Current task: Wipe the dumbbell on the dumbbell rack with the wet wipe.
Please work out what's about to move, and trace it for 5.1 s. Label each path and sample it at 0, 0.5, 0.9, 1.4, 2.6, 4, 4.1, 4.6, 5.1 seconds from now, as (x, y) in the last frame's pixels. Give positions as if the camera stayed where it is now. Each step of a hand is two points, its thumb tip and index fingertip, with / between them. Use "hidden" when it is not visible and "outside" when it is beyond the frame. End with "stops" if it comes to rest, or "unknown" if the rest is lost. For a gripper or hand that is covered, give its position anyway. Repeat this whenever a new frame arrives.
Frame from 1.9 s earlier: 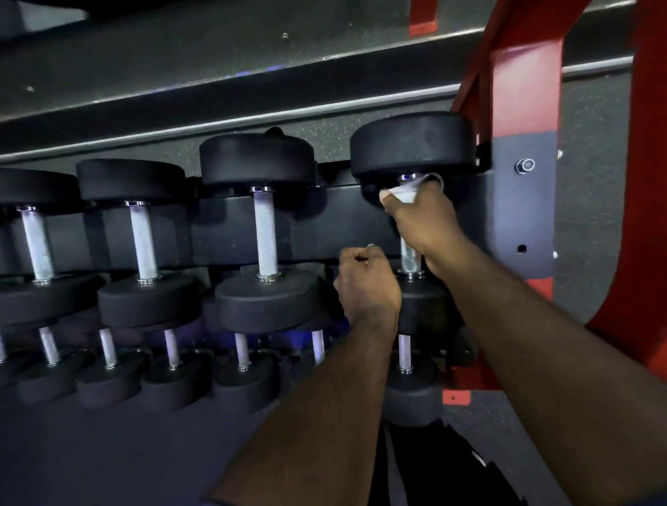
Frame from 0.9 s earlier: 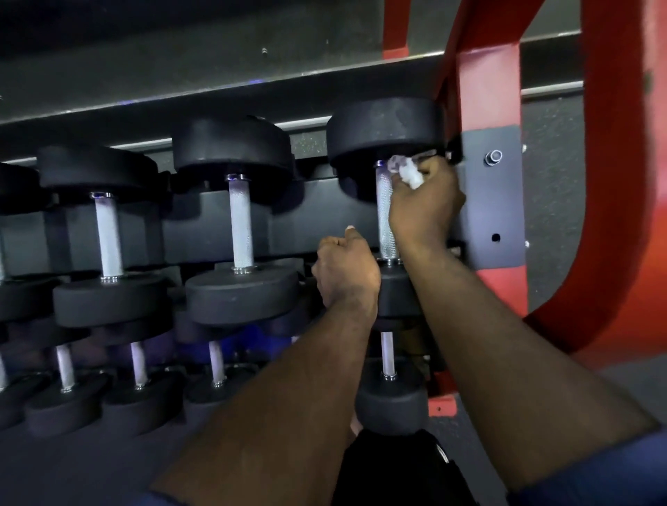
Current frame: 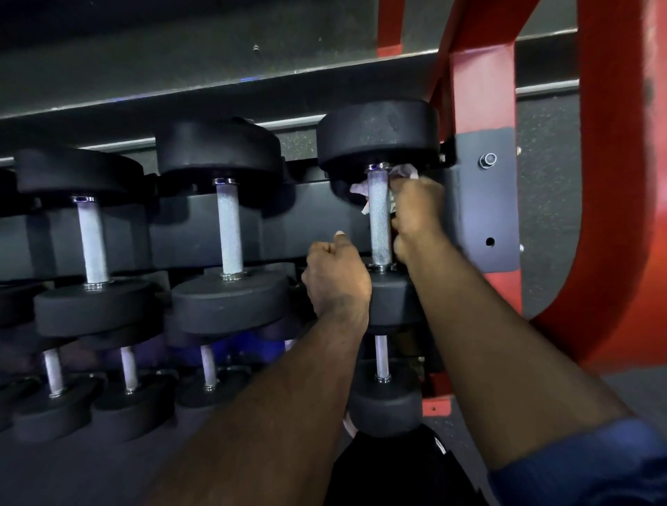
white wet wipe: (390, 179) (379, 174) (408, 173) (363, 189) (367, 178) (362, 189) (386, 186) (399, 227) (401, 238)
left hand: (334, 231)/(343, 249) (332, 231)/(343, 251) (332, 222)/(347, 247) (328, 227)/(343, 246) (330, 227)/(342, 248) (334, 226)/(339, 247) (335, 226)/(341, 248) (313, 227)/(334, 243) (317, 238)/(328, 245)
right hand: (378, 179)/(373, 184) (379, 173)/(380, 178) (400, 168)/(403, 187) (383, 181)/(352, 178) (381, 188)/(364, 173) (385, 180)/(363, 180) (387, 184)/(384, 176) (394, 252)/(390, 259) (403, 247)/(413, 246)

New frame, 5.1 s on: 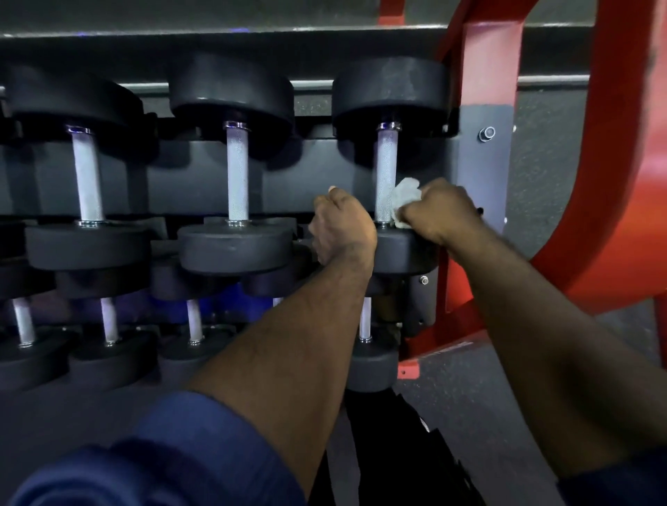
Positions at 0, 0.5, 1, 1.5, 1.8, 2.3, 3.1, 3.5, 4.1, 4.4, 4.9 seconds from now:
white wet wipe: (403, 198) (357, 207) (319, 194) (267, 192) (250, 207) (255, 206) (260, 206) (261, 188) (238, 207) (204, 204) (211, 204)
left hand: (327, 190)/(333, 200) (277, 204)/(278, 193) (203, 200)/(203, 196) (183, 206)/(196, 201) (186, 206)/(196, 200) (182, 203)/(196, 197) (180, 202)/(196, 198) (180, 203)/(192, 197) (171, 201)/(184, 196) (170, 200)/(180, 193) (160, 191)/(177, 196)
right hand: (406, 206)/(413, 207) (354, 215)/(377, 198) (317, 199)/(324, 198) (280, 198)/(265, 186) (241, 220)/(249, 207) (255, 225)/(255, 209) (260, 227)/(264, 219) (262, 199)/(262, 193) (239, 223)/(239, 209) (211, 206)/(204, 209) (186, 191)/(195, 200)

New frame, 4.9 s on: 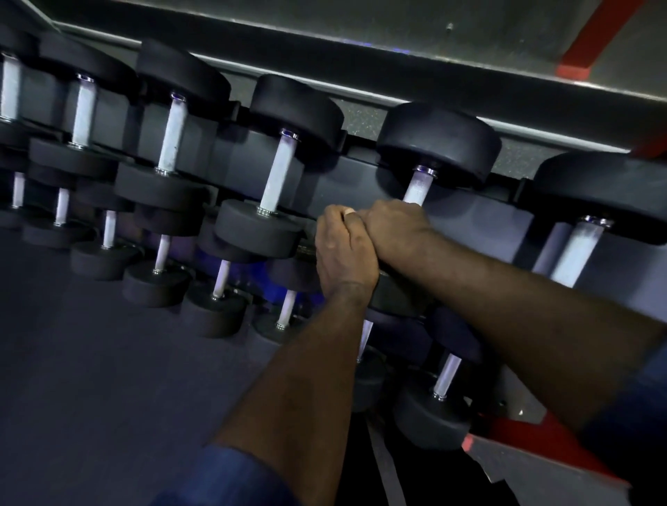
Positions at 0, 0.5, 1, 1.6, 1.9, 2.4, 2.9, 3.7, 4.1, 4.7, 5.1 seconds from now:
white wet wipe: (380, 235) (384, 237) (388, 238) (409, 196) (414, 237) (429, 199) (406, 193) (409, 188) (393, 190) (385, 207) (388, 225)
left hand: (347, 212)/(355, 220) (346, 212)/(353, 217) (350, 212)/(356, 217) (347, 211)/(351, 216) (349, 210)/(353, 218) (349, 209)/(354, 219) (351, 209)/(357, 220) (359, 206)/(364, 223) stops
right hand: (365, 218)/(364, 225) (359, 226)/(363, 232) (417, 249)/(387, 232) (427, 205)/(399, 190) (419, 250)/(409, 229) (433, 187)/(425, 186) (422, 221)/(403, 181) (432, 207)/(414, 172) (395, 203)/(405, 191) (389, 227)/(387, 218) (391, 242)/(393, 231)

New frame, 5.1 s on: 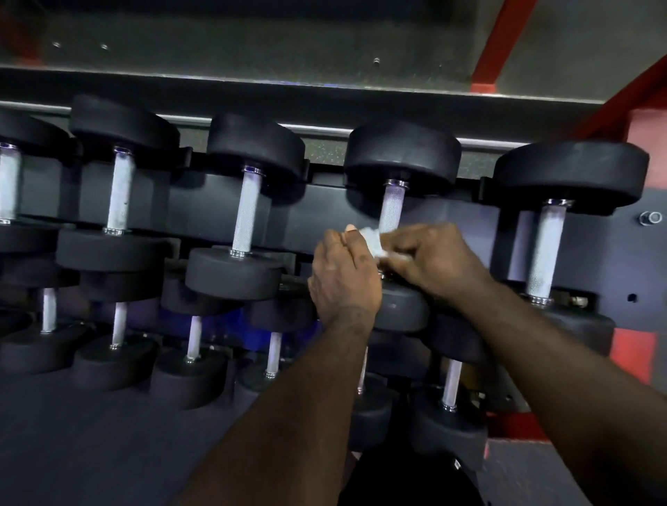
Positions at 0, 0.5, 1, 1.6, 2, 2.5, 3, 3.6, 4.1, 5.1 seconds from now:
white wet wipe: (372, 242) (396, 257) (402, 233) (403, 229) (387, 232) (375, 226) (387, 226) (368, 222) (352, 219) (235, 243)
left hand: (347, 225)/(350, 243) (345, 224)/(350, 245) (345, 223)/(349, 247) (347, 221)/(347, 246) (347, 221)/(350, 246) (347, 220)/(351, 246) (338, 221)/(346, 244) (340, 221)/(340, 238) (323, 250)/(305, 242) (185, 229)/(194, 234)
right hand: (379, 258)/(378, 247) (392, 264)/(383, 261) (402, 239)/(401, 209) (400, 224)/(398, 220) (399, 238)/(378, 223) (393, 252)/(371, 225) (382, 218)/(376, 213) (368, 237)/(364, 240) (330, 229)/(364, 204) (240, 257)/(246, 266)

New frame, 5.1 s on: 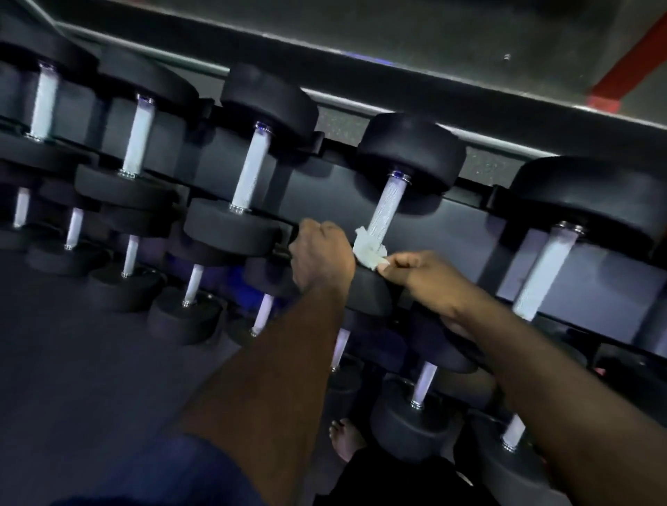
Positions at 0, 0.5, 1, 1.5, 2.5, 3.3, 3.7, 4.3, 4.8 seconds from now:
white wet wipe: (369, 250) (382, 247) (380, 247) (355, 247) hidden (341, 206) (358, 235) (359, 223) (364, 214)
left hand: (320, 224)/(320, 227) (322, 223)/(326, 227) (322, 222)/(326, 225) (320, 221)/(323, 225) (305, 203)/(314, 214) (304, 210)/(310, 211) (314, 197)/(319, 212) stops
right hand: (375, 267)/(374, 277) (378, 269)/(374, 256) (378, 265)/(370, 259) (363, 259)/(355, 261) (333, 241)/(338, 245) (351, 204)/(335, 195) (376, 260)/(357, 260) (385, 245)/(372, 235) (402, 218)/(376, 200)

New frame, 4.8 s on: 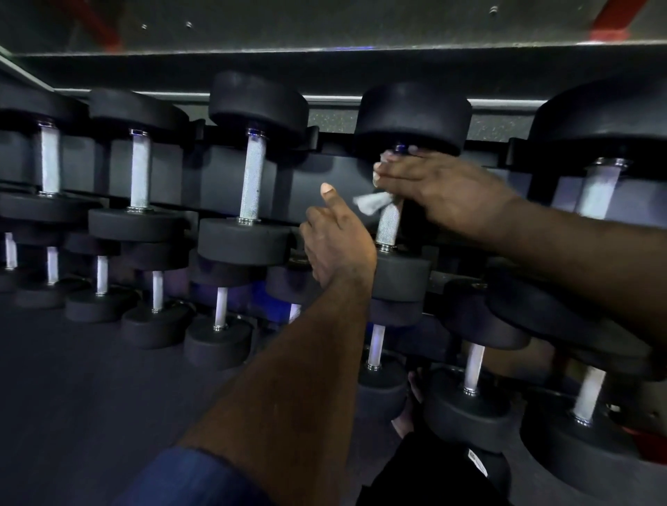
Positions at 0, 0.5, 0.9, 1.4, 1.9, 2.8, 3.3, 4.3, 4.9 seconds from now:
white wet wipe: (375, 198) (379, 205) (410, 180) (412, 178) (415, 169) (373, 158) (372, 167) stops
right hand: (417, 193)/(385, 182) (405, 226)/(368, 207) (410, 179)/(404, 176) (413, 172)/(402, 180) (412, 177)/(410, 159) (389, 165)/(400, 158) (369, 215)/(382, 180) (357, 220)/(373, 171) (368, 215)/(375, 166)

